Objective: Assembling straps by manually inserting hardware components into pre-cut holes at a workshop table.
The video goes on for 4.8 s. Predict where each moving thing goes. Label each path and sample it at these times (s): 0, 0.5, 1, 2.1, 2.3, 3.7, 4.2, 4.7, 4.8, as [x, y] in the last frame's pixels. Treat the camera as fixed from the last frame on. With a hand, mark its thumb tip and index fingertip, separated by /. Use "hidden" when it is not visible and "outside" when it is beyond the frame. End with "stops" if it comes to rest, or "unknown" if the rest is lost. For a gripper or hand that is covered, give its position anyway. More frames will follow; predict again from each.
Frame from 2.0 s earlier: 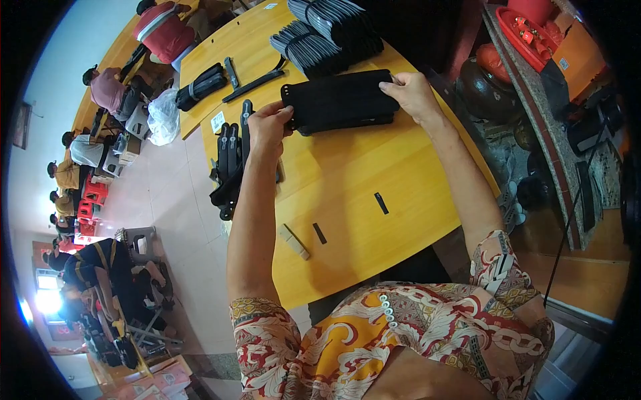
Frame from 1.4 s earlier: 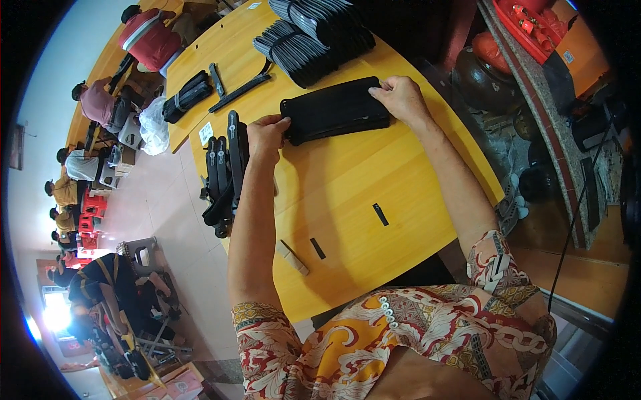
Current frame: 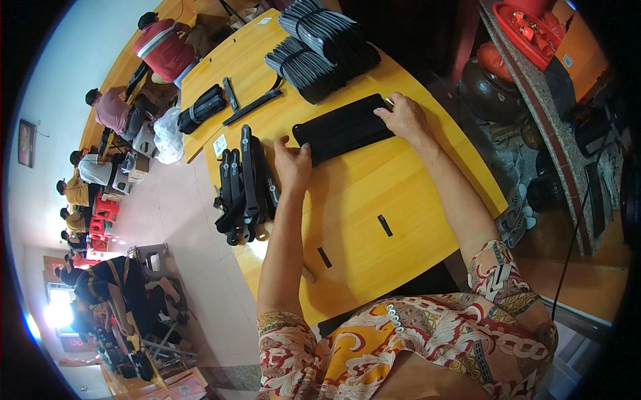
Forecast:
bundle of dark gray straps: [250, 175] [250, 175] [250, 175] [257, 153] [256, 153] [253, 169] [234, 232] [309, 330] [307, 291]
left hand: [309, 148]/[290, 141] [317, 145]/[318, 129] [281, 155]/[267, 141] [278, 155]/[265, 155] [279, 152]/[268, 152] [251, 131]/[253, 131] [278, 138]/[264, 135] [267, 135]/[241, 123] [270, 137]/[258, 126]
right hand: [378, 112]/[390, 105] [382, 103]/[377, 96] [400, 88]/[402, 85] [258, 130]/[272, 128] [260, 130]/[272, 120] [257, 142]/[253, 134] [272, 241]/[269, 241] [339, 262]/[352, 242] [356, 218]/[368, 204]

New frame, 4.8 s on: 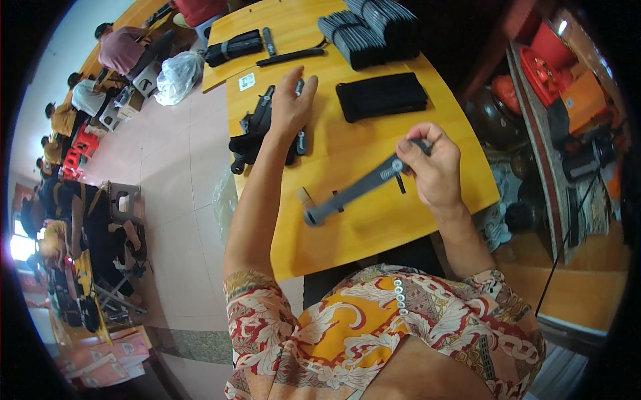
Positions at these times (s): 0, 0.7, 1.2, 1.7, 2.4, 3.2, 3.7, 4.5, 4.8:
bundle of dark gray straps: [363, 185] [360, 228] [342, 237] [343, 246] [342, 248] [339, 246] [328, 258] [279, 247] [299, 254]
left hand: [315, 80]/[303, 70] [360, 242]/[353, 216] [350, 240]/[342, 221] [353, 248]/[346, 236] [349, 248]/[344, 237] [329, 236]/[336, 237] [315, 228]/[328, 226] [236, 207]/[251, 206] [248, 212]/[274, 201]
right hand: [398, 146]/[405, 141] [372, 217]/[367, 212] [354, 232]/[350, 227] [355, 241]/[354, 244] [354, 243]/[356, 252] [345, 244]/[350, 254] [334, 242]/[329, 234] [341, 289]/[343, 284] [329, 247]/[322, 247]

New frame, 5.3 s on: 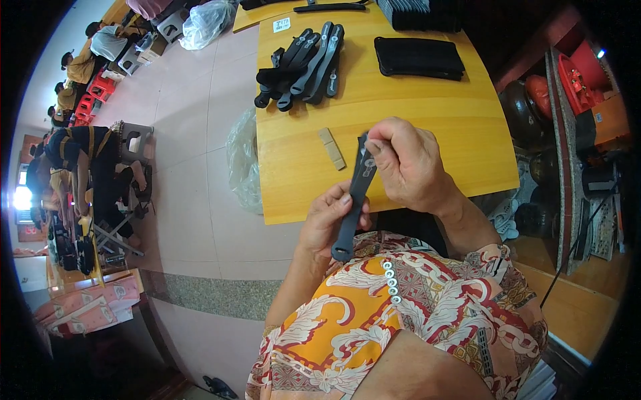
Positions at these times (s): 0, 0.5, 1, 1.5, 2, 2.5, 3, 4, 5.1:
bundle of dark gray straps: [354, 200] [351, 181] [324, 170] [374, 219] [341, 278] [315, 182] [320, 191] [342, 192] [337, 164]
single dark gray strap with logo: [358, 170] [380, 152] [355, 147] [342, 147] [456, 39] [410, 111] [401, 99] [396, 96] [396, 96]
small thin metal pin tool: hidden hidden hidden hidden hidden hidden hidden [363, 155] [337, 219]
left hand: [344, 196]/[361, 183] [344, 183]/[360, 177] [349, 188]/[339, 170] [360, 203]/[357, 193] [373, 244]/[353, 225] [308, 180]/[327, 176] [306, 180]/[332, 179] [330, 181]/[345, 179] [312, 190]/[339, 191]
right hand: [373, 143]/[376, 137] [366, 162]/[362, 140] [336, 163]/[339, 156] [323, 143]/[340, 153] [438, 31]/[430, 45] [428, 90]/[421, 104] [414, 95]/[414, 96] [347, 165]/[347, 163] [346, 222]/[337, 210]

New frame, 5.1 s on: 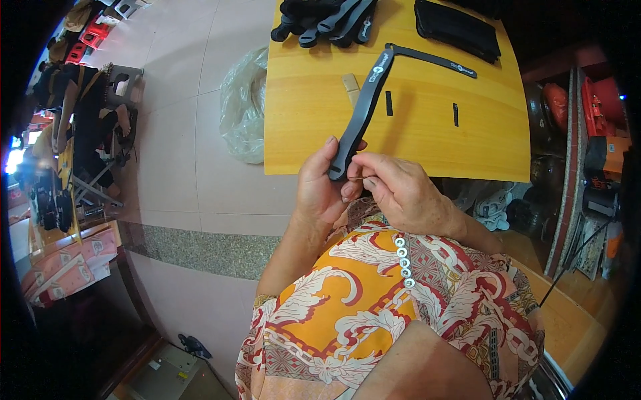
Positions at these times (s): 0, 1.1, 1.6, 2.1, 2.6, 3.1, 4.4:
bundle of dark gray straps: [362, 115] [322, 111] [311, 103] [310, 96] [310, 91] [305, 92] [364, 114]
small thin metal pin tool: [359, 178] [352, 168] [354, 166] [359, 163] [365, 155] [360, 155] [360, 166]
left hand: [327, 139]/[359, 145] [317, 140]/[339, 139] [318, 143]/[337, 136] [337, 149]/[335, 126] [358, 159]/[340, 120] [359, 158]/[334, 120] [322, 140]/[349, 149]
right hand: [368, 182]/[360, 167] [371, 174]/[362, 164] [369, 172]/[370, 169] [370, 168]/[369, 163] [378, 159]/[377, 160] [368, 166]/[369, 158] [369, 172]/[369, 167]

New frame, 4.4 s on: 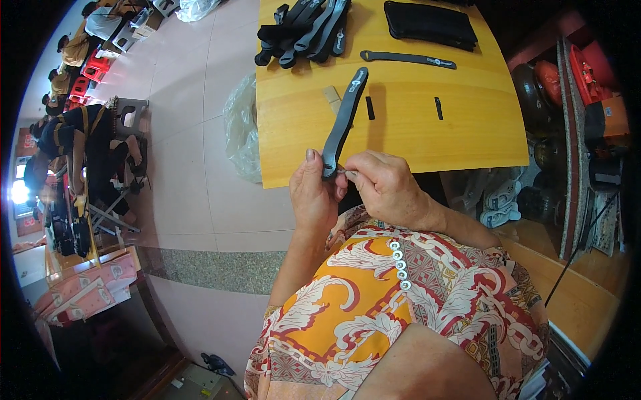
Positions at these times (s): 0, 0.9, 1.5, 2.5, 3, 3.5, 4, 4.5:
bundle of dark gray straps: [344, 122] [342, 121] [312, 111] [317, 117] [286, 116] [285, 118] [289, 118] [287, 125]
small thin metal pin tool: [344, 171] [342, 173] [342, 168] [334, 173] [325, 161] [314, 173] [319, 168] hidden
left hand: [307, 151]/[334, 157] [309, 150]/[333, 160] [316, 158]/[330, 152] [314, 163]/[326, 155] [319, 164]/[306, 142] [301, 170]/[306, 154] [291, 151]/[315, 159] [288, 165]/[311, 171]
right hand: [354, 176]/[352, 171] [352, 176]/[348, 172] [355, 170]/[349, 167] [343, 174]/[340, 170] [332, 163]/[331, 158] [324, 173]/[326, 171] [331, 168]/[326, 164] [329, 178]/[330, 173]

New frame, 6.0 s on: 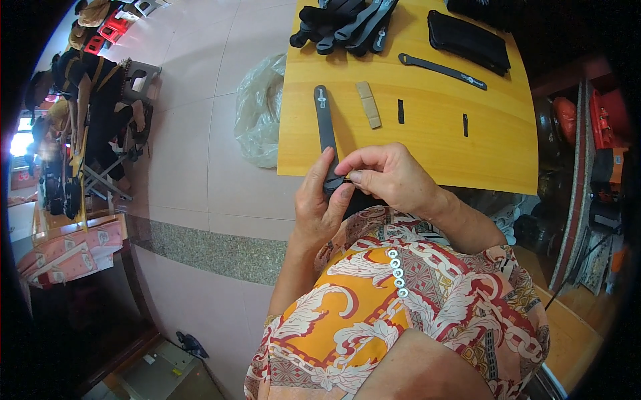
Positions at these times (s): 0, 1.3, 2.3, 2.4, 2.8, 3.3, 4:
bundle of dark gray straps: [327, 137] [329, 131] [326, 133] [321, 131] [304, 132] [321, 133] [337, 134]
small thin metal pin tool: [346, 178] [333, 174] [330, 181] hidden hidden hidden hidden
left hand: [347, 186]/[328, 153] [340, 177]/[314, 148] [333, 183]/[317, 155] [331, 183]/[314, 157] [314, 171]/[305, 152] [314, 177]/[310, 157] [338, 176]/[348, 148]
right hand: [349, 175]/[337, 173] [340, 173]/[329, 168] [338, 183]/[320, 175] [339, 185]/[320, 165] [317, 172]/[310, 154] [332, 133]/[316, 125] [383, 170]/[376, 151]

